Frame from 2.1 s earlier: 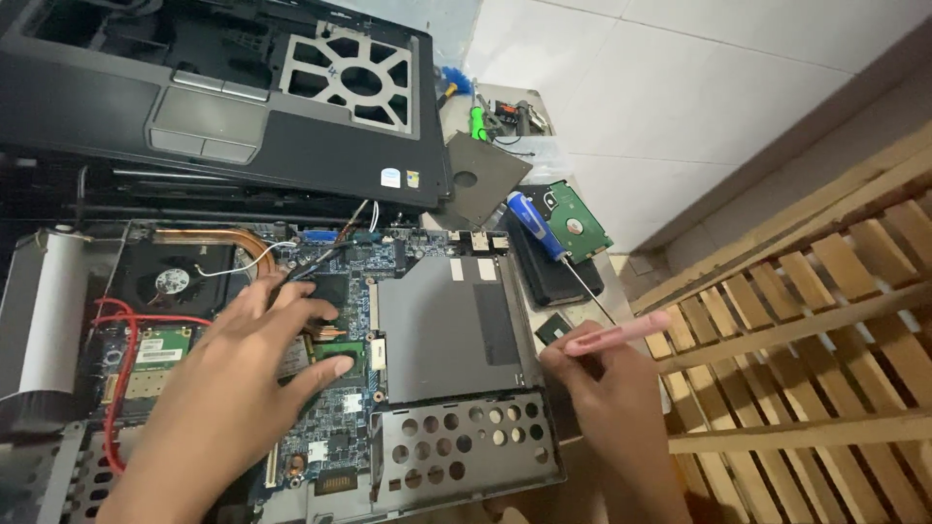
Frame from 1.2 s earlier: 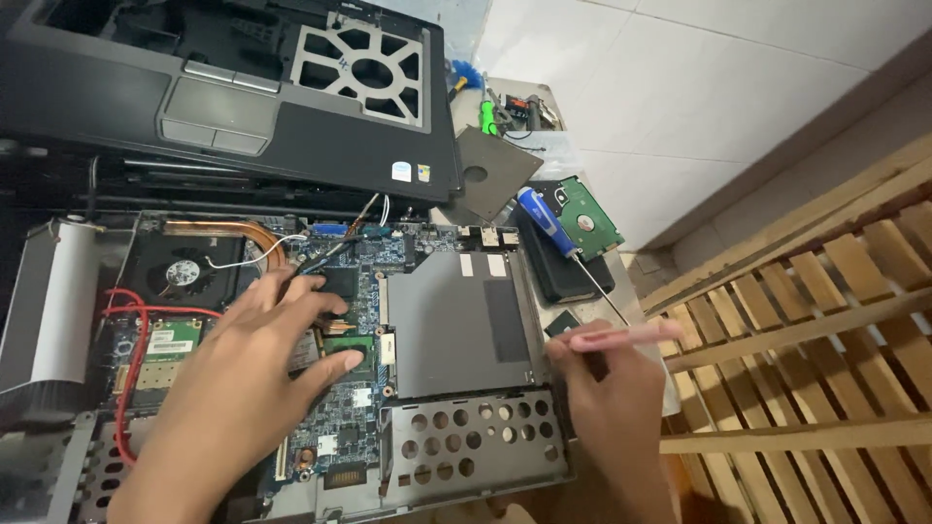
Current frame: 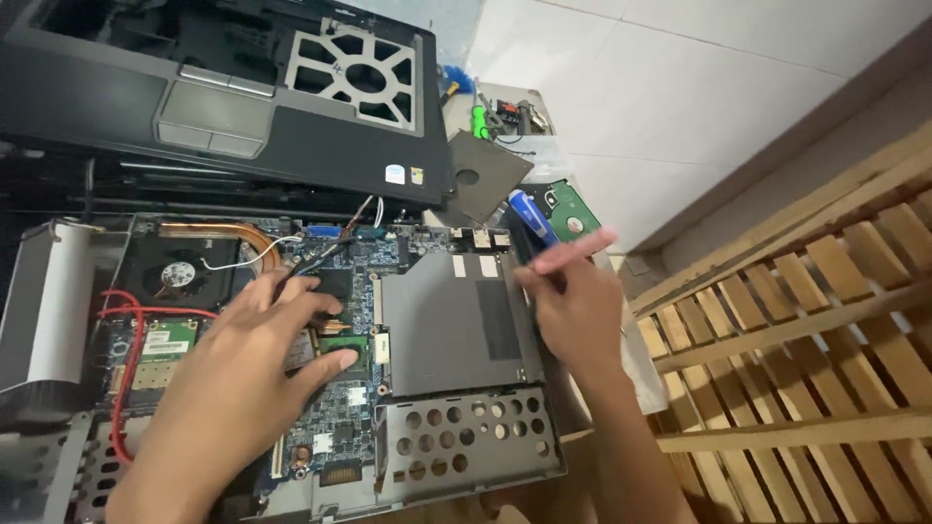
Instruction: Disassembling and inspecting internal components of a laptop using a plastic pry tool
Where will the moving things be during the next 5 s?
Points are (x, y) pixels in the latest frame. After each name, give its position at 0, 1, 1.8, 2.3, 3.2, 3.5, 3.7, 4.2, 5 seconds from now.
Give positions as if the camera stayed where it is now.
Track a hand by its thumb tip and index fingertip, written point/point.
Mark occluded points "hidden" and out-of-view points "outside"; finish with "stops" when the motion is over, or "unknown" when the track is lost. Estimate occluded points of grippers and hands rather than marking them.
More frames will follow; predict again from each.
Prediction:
pink pen-shaped pry tool: (572, 252) (596, 312) (594, 310) (583, 281) (612, 376) (623, 390) stops
right hand: (525, 277)/(532, 282) (531, 324)/(534, 328) (533, 328)/(534, 339) (529, 292)/(530, 300) (544, 377)/(544, 385) (551, 384)/(551, 394) stops

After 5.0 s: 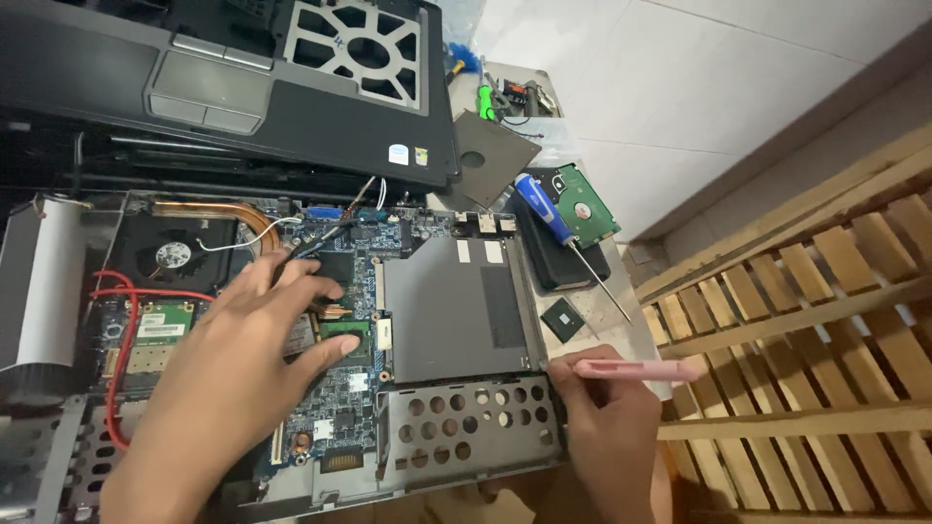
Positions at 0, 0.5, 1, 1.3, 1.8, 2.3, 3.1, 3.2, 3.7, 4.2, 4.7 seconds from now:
pink pen-shaped pry tool: (632, 370) (630, 383) (658, 379) (599, 290) (619, 315) (610, 334) (615, 348) (613, 352) (598, 352) (595, 328) (601, 323)
left hand: (346, 349)/(332, 299) (349, 349)/(332, 297) (351, 349)/(335, 297) (346, 347)/(334, 298) (333, 357)/(331, 294) (334, 365)/(336, 297) (339, 367)/(341, 295) (342, 361)/(344, 293) (349, 351)/(344, 292) stops
right hand: (556, 363)/(556, 375) (559, 364)/(559, 370) (578, 359)/(575, 366) (528, 302)/(526, 298) (559, 302)/(558, 303) (548, 326)/(567, 356) (541, 336)/(582, 366) (541, 338)/(588, 364) (534, 341)/(575, 368) (549, 314)/(548, 306) (550, 309)/(544, 309)

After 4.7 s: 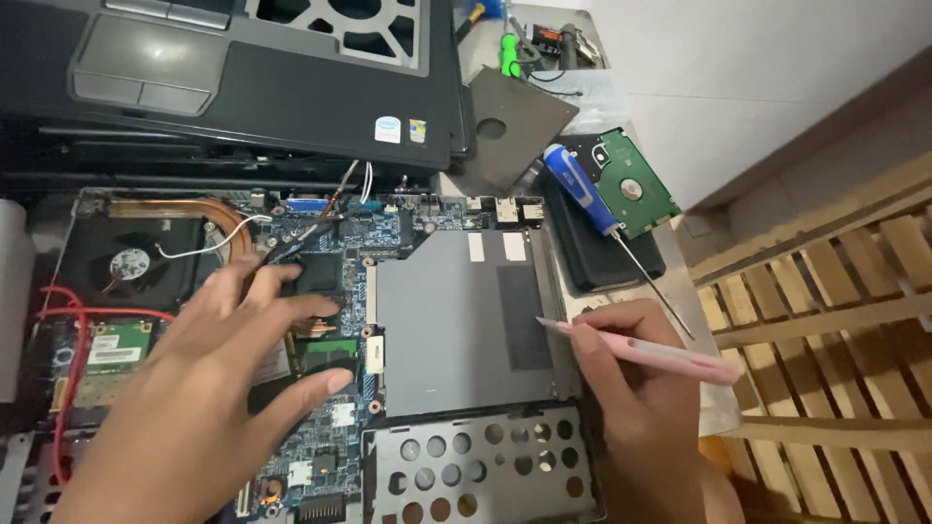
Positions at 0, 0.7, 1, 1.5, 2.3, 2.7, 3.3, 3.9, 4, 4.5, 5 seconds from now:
pink pen-shaped pry tool: (647, 354) (657, 347) (664, 360) (656, 361) (649, 372) (646, 369) (643, 352) (642, 351) (640, 348) (641, 349) (636, 338)
right hand: (580, 332)/(572, 330) (590, 362)/(591, 357) (585, 377)/(588, 374) (577, 375)/(583, 376) (574, 376)/(578, 382) (569, 372)/(573, 377) (567, 377)/(570, 376) (571, 370)/(578, 371) (563, 378)/(569, 375) (567, 369)/(576, 369) (567, 371)/(573, 378)

